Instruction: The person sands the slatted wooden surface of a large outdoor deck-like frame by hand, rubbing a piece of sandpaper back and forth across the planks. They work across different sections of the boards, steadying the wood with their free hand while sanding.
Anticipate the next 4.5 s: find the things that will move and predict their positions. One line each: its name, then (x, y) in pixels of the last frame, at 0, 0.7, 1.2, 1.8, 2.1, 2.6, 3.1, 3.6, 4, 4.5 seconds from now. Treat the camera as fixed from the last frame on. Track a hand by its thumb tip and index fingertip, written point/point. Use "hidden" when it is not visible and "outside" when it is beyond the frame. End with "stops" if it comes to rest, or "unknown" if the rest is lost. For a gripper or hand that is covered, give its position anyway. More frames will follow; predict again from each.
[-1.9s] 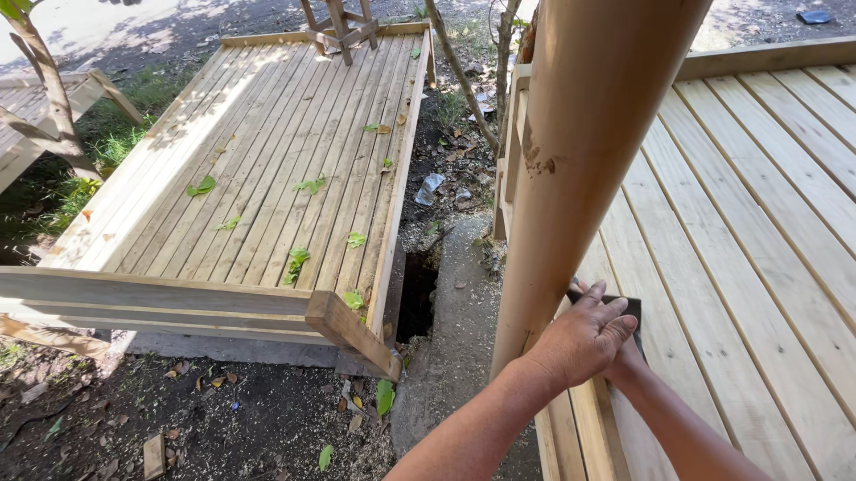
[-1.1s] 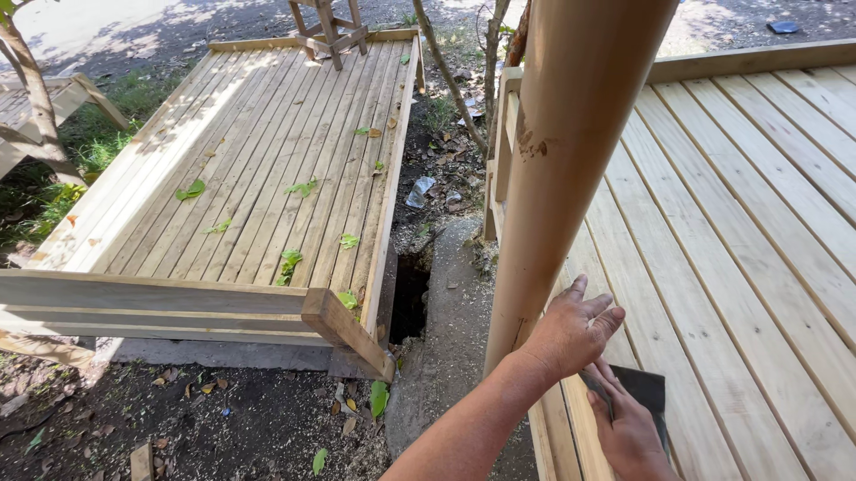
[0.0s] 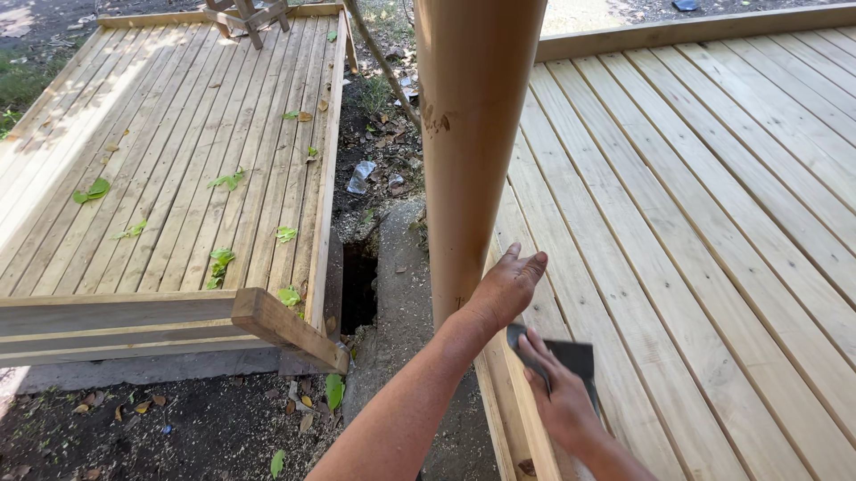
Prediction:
dark gray sandpaper sheet: (564, 362) (552, 308) (549, 315) (547, 328) (549, 338) (549, 353) (546, 389) (550, 434) outside outside
left hand: (544, 255)/(541, 255) (558, 277)/(546, 265) (524, 271)/(519, 264) (516, 244)/(520, 239) (519, 236)/(520, 233) (521, 237)/(512, 231) (549, 270)/(559, 284) (560, 381)/(563, 379) outside outside
right hand: (528, 371)/(524, 338) (512, 316)/(509, 305) (508, 320)/(504, 297) (509, 331)/(505, 305) (514, 348)/(513, 317) (522, 359)/(516, 332) (510, 400)/(511, 361) (524, 440)/(532, 418) outside outside

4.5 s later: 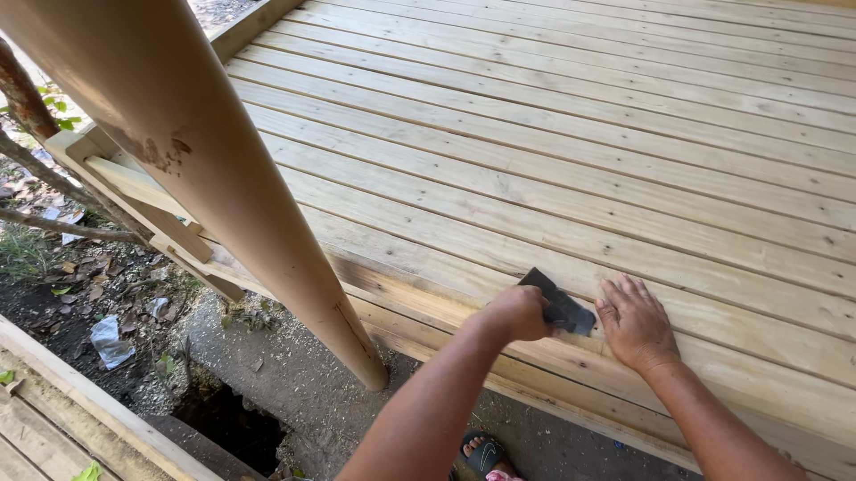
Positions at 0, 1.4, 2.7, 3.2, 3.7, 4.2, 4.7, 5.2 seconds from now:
dark gray sandpaper sheet: (555, 305) (541, 303) (583, 319) (549, 309) (521, 290) (516, 280) (516, 286) (506, 286)
left hand: (553, 332)/(539, 308) (547, 316)/(535, 309) (584, 329)/(567, 319) (548, 316)/(536, 308) (527, 300)/(518, 296) (520, 289)/(514, 281) (518, 299)/(513, 288) (508, 297)/(503, 301)
right hand: (599, 300)/(606, 278) (688, 323)/(685, 309) (694, 325)/(690, 315) (662, 317)/(664, 306) (646, 309)/(650, 300) stops

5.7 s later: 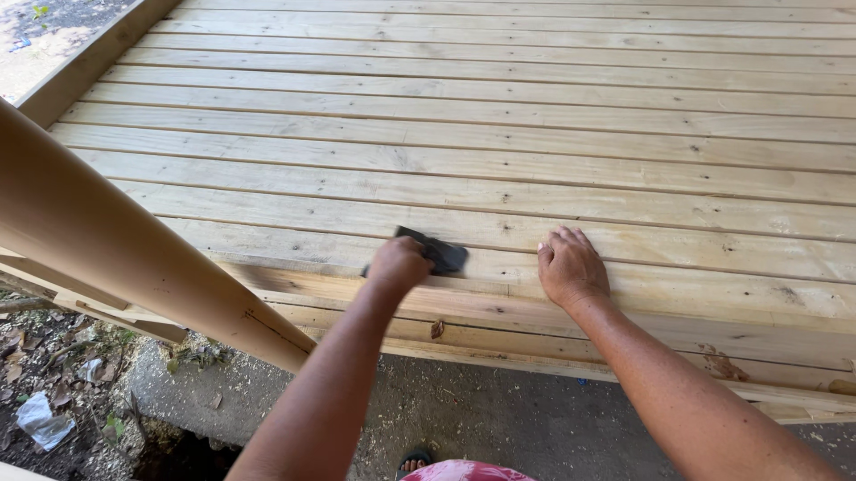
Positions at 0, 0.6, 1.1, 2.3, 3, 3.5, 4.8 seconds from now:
dark gray sandpaper sheet: (429, 254) (415, 257) (403, 256) (348, 228) (452, 219) (378, 206) (426, 194)
left hand: (433, 263)/(423, 251) (412, 263)/(405, 255) (405, 261)/(394, 254) (386, 233)/(372, 214) (476, 235)/(484, 222) (401, 220)/(408, 193) (444, 213)/(449, 186)

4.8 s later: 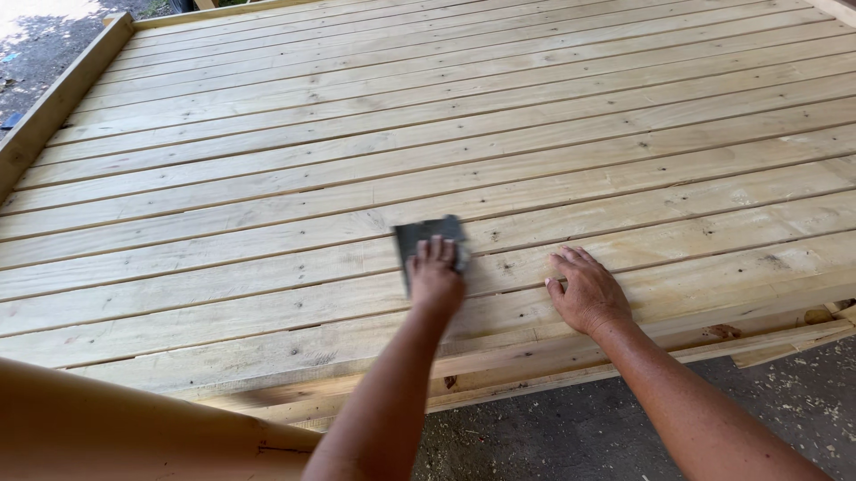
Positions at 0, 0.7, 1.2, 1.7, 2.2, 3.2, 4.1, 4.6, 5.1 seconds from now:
dark gray sandpaper sheet: (429, 247) (500, 228) (549, 223) (596, 192) (532, 205) (489, 199) (490, 172) (472, 156) (464, 154)
left hand: (454, 262)/(449, 234) (513, 255)/(521, 231) (558, 242)/(555, 234) (582, 222)/(562, 193) (537, 244)/(529, 233) (509, 215)/(517, 195) (519, 175)/(509, 160) (501, 157)/(484, 143) (487, 167)/(474, 141)
right hand: (549, 279)/(555, 255) (568, 272)/(564, 252) (577, 253)/(600, 196) (619, 201)/(612, 202) (636, 220)/(632, 213) (593, 209)/(604, 177) (580, 201)/(582, 167) (579, 164)/(581, 134) (584, 155)/(592, 125)

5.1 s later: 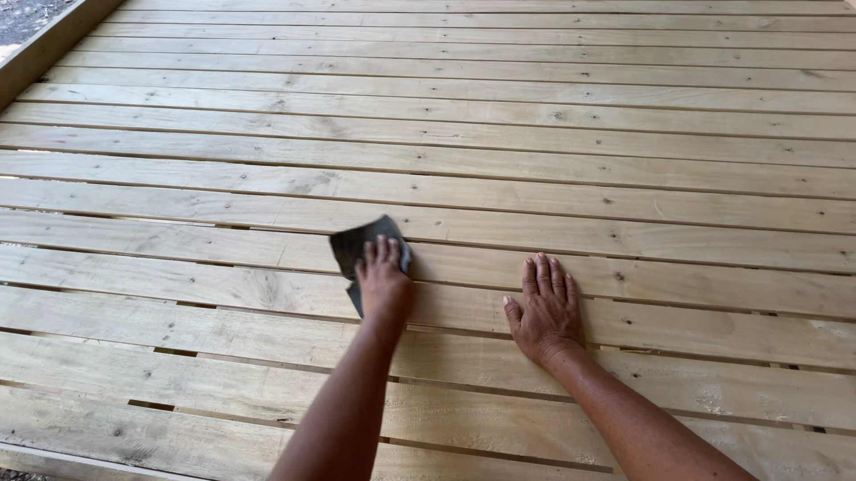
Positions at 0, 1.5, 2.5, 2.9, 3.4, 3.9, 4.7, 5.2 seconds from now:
dark gray sandpaper sheet: (369, 251) (408, 232) (363, 237) (352, 266) (444, 239) (452, 233) (388, 226) (319, 247)
left hand: (392, 274)/(389, 235) (427, 258)/(432, 223) (384, 262)/(388, 225) (371, 293)/(373, 252) (458, 263)/(476, 237) (465, 262)/(480, 234) (415, 243)/(416, 212) (349, 264)/(350, 227)

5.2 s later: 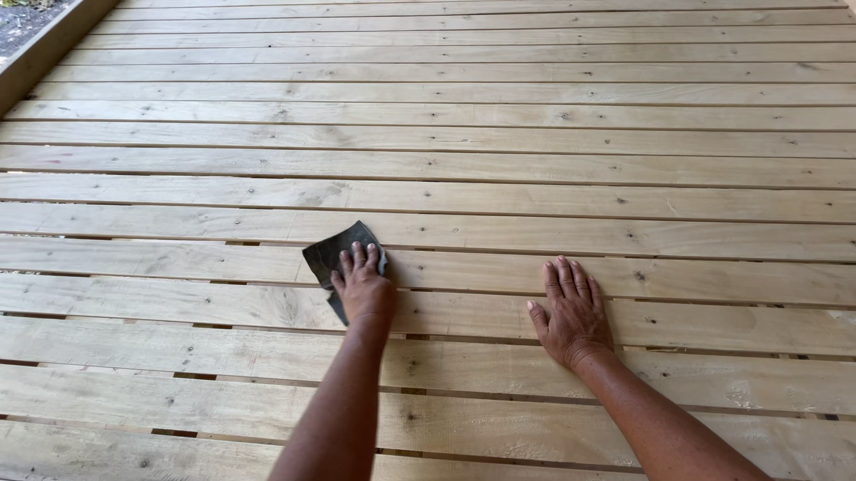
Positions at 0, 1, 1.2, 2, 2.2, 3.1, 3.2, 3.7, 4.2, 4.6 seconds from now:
dark gray sandpaper sheet: (344, 261) (366, 282) (422, 282) (368, 279) (497, 275) (441, 272) (458, 272) (485, 262) (447, 264) (555, 269)
left hand: (376, 277)/(374, 239) (406, 293)/(399, 267) (443, 307)/(448, 278) (402, 289)/(394, 255) (516, 303)/(517, 270) (466, 300)/(466, 274) (481, 301)/(482, 283) (476, 286)/(491, 277) (441, 288)/(449, 281) (544, 295)/(565, 288)
right hand: (531, 302)/(553, 261) (532, 302)/(554, 263) (535, 301)/(552, 263) (582, 303)/(596, 271) (583, 305)/(592, 272) (655, 321)/(678, 290) (655, 319)/(679, 289) (654, 320)/(673, 289) (652, 318)/(669, 288) (647, 312)/(664, 283)

